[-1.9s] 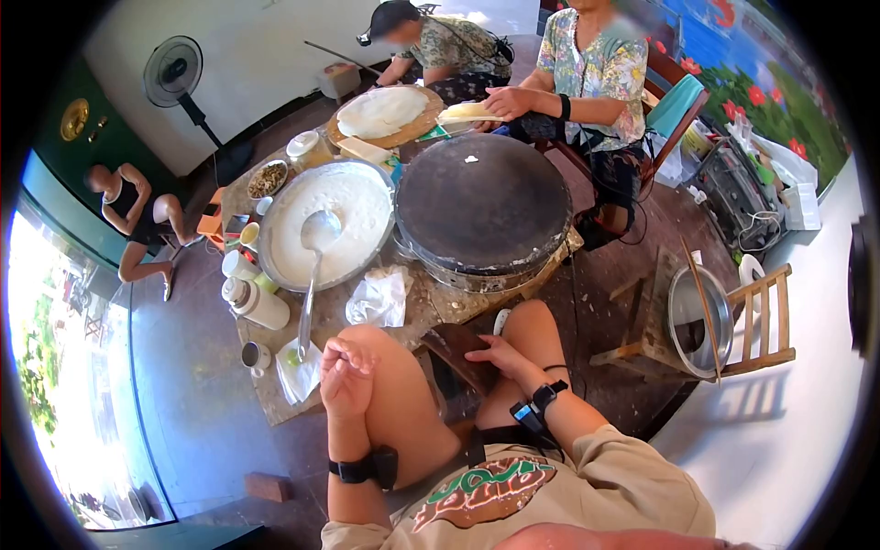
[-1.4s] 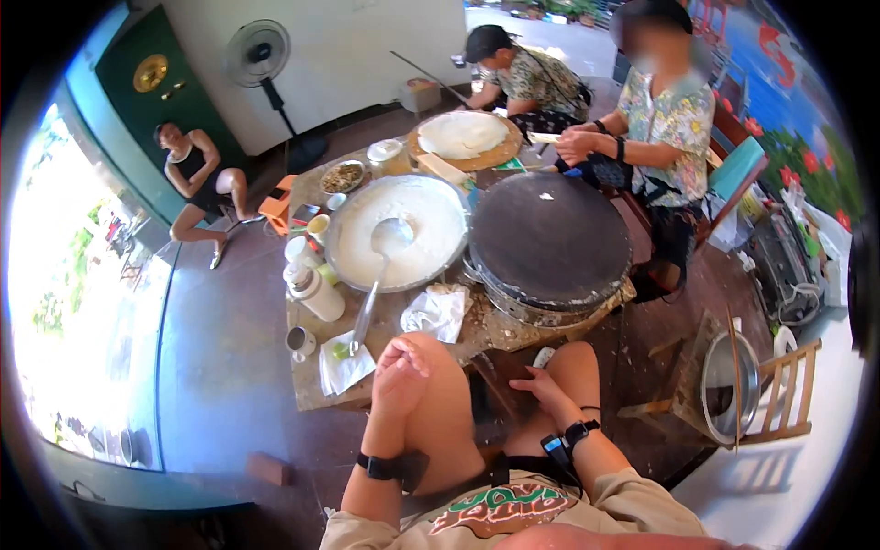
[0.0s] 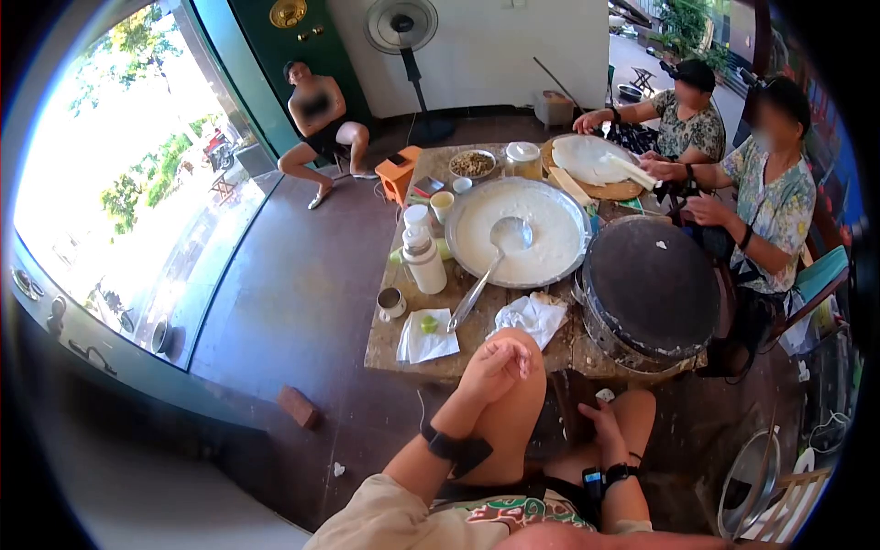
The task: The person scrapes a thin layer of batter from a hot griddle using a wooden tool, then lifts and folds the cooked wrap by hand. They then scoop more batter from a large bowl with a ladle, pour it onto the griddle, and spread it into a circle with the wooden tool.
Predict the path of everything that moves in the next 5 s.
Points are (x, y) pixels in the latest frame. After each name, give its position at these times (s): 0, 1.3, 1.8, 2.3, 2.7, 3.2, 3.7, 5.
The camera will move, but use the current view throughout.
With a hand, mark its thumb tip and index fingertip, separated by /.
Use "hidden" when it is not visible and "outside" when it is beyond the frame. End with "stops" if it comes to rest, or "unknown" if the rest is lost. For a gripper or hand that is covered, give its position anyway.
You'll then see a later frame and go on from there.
left hand: (508, 346)/(520, 357) (509, 364)/(510, 374) (516, 361)/(519, 362) (517, 363)/(517, 364) (519, 364)/(520, 366) (521, 362)/(520, 366) (525, 366)/(522, 370) (498, 327)/(503, 315)

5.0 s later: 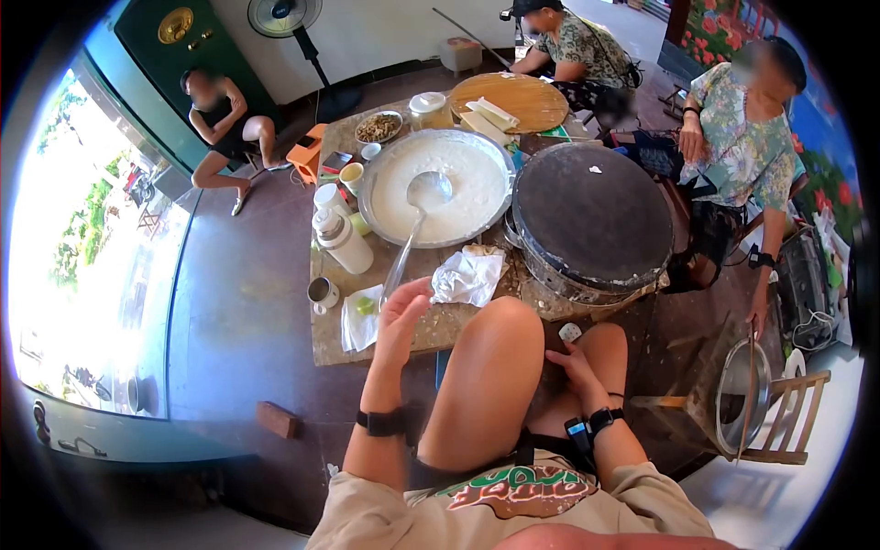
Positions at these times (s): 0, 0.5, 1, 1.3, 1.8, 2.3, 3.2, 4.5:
dark wooden batter spreader: (553, 364) (569, 349) (582, 341) (698, 351) (738, 395) (732, 386) (729, 397) (728, 387)
left hand: (427, 301)/(430, 284) (456, 290)/(452, 272) (454, 290)/(445, 287) (451, 295)/(445, 281) (455, 303)/(453, 290) (503, 268)/(496, 262) (558, 284)/(556, 278) (553, 276)/(552, 245)
right hand: (549, 353)/(545, 343) (573, 343)/(566, 336) (594, 351)/(588, 333) (699, 364)/(703, 344) (739, 397)/(750, 394) (725, 400)/(743, 397) (728, 392)/(724, 393) (727, 378)/(724, 369)

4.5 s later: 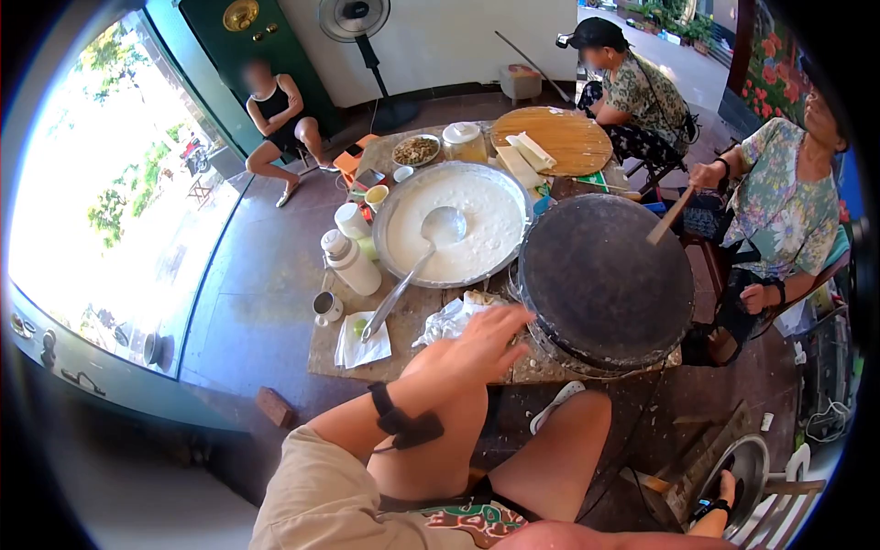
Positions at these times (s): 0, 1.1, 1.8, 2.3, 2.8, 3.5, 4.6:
dark wooden batter spreader: (718, 483) (719, 484) (708, 501) (706, 509) (717, 487) (716, 490) (733, 471)
left hand: (523, 347)/(528, 314) (484, 422)/(517, 408) (497, 378)/(529, 370) (497, 380)/(531, 371) (499, 381)/(529, 370) (501, 382)/(530, 368) (522, 373)/(544, 361)
right hand: (719, 474)/(719, 462) (712, 484)/(710, 486) (711, 494)/(708, 493) (702, 505)/(702, 506) (700, 506)/(701, 508) (700, 511)/(703, 508) (732, 472)/(740, 464)

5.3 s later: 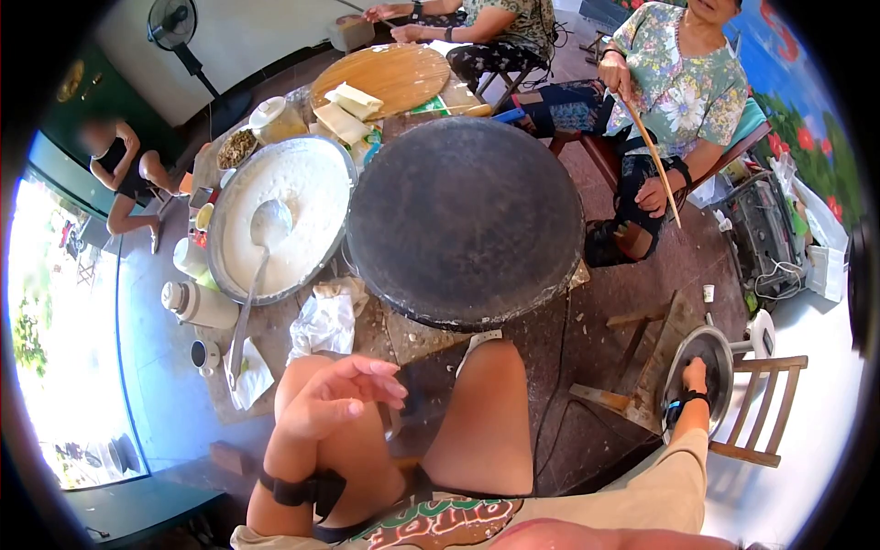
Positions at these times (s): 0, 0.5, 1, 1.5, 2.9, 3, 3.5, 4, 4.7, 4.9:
dark wooden batter spreader: (692, 364) (690, 363) (686, 366) (684, 378) (726, 413) (717, 415) (726, 411) (731, 421) (725, 429) (720, 435)
left hand: (357, 409)/(388, 369) (346, 411)/(382, 375) (341, 414)/(376, 378) (324, 420)/(358, 382) (318, 423)/(349, 390) (317, 428)/(347, 393) (312, 434)/(340, 399) stops
right hand: (690, 367)/(691, 362) (687, 362)/(689, 359) (686, 367)/(683, 360) (678, 390)/(684, 382) (729, 425)/(726, 425) (728, 421)/(724, 427) (730, 424)/(729, 431) (732, 434)/(724, 439) (721, 439)/(714, 447) (721, 442)/(714, 449)

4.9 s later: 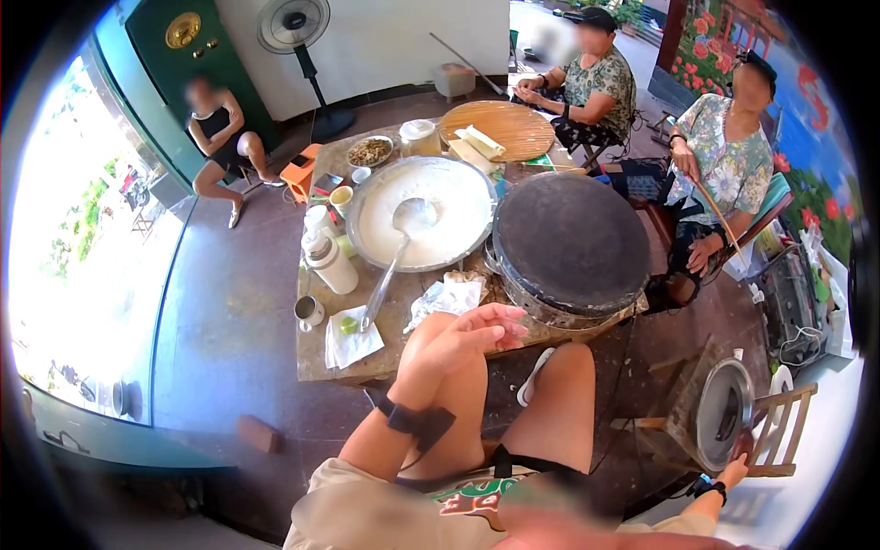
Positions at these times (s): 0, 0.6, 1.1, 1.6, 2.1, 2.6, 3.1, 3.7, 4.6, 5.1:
dark wooden batter spreader: (743, 448) (736, 447) (735, 443) (733, 448) (738, 439) (736, 441) (730, 445) (739, 448) (759, 445) (774, 426)
long metal ladle: (396, 256) (396, 256) (396, 256) (396, 256) (396, 256) (396, 256) (396, 256) (396, 256) (400, 248) (370, 157)
left hand: (502, 331)/(520, 314) (503, 331)/(522, 316) (509, 341)/(527, 327) (502, 329)/(523, 327) (498, 332)/(500, 342) (502, 344)/(495, 354) (399, 372)/(396, 378) (375, 343)/(376, 342) (391, 274)/(389, 278) (361, 225)/(359, 213)
right hand: (744, 451)/(737, 463) (742, 455)/(731, 464) (745, 445)/(738, 456) (742, 456)/(736, 468) (739, 449)/(731, 460) (743, 448)/(736, 458) (739, 454)/(726, 459) (748, 453)/(734, 460) (753, 446)/(754, 446) (770, 432)/(768, 425)

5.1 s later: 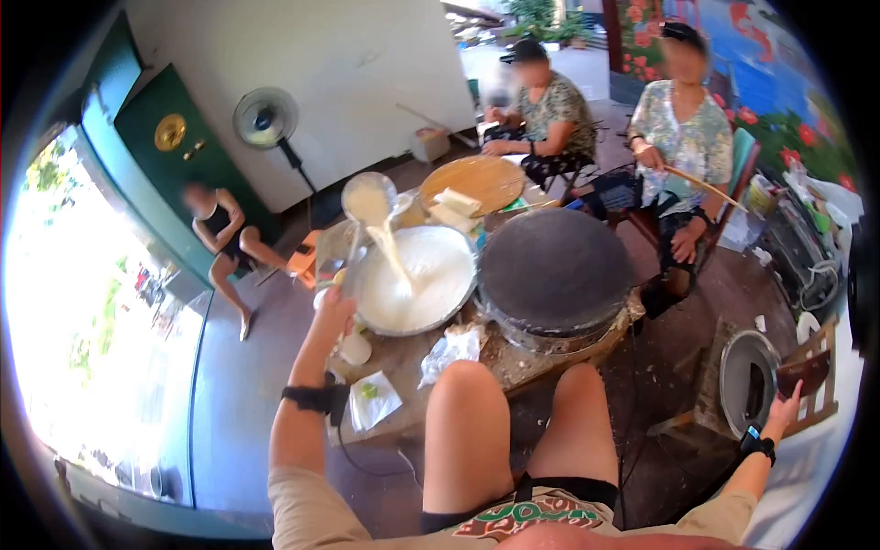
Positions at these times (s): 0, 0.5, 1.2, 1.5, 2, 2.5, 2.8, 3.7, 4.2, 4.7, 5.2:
dark wooden batter spreader: (803, 375) (794, 376) (788, 388) (786, 393) stops
long metal ladle: (356, 241) (375, 249) (385, 280) (379, 281) (379, 280) (377, 275) (379, 273) (365, 259) (360, 253) (353, 248) (361, 272)
left hand: (355, 301)/(353, 291) (361, 312)/(351, 295) (374, 339)/(365, 336) (376, 345)/(365, 340) (367, 340)/(357, 337) (359, 333)/(348, 329) (354, 332)/(342, 327) (344, 319)/(334, 315) (341, 315)/(328, 312) (335, 314)/(323, 311) (341, 324)/(330, 318)
right hand: (801, 383)/(797, 377) (790, 383)/(792, 379) (785, 390)/(789, 390) (783, 394)/(788, 395) (785, 395)/(789, 398) stops

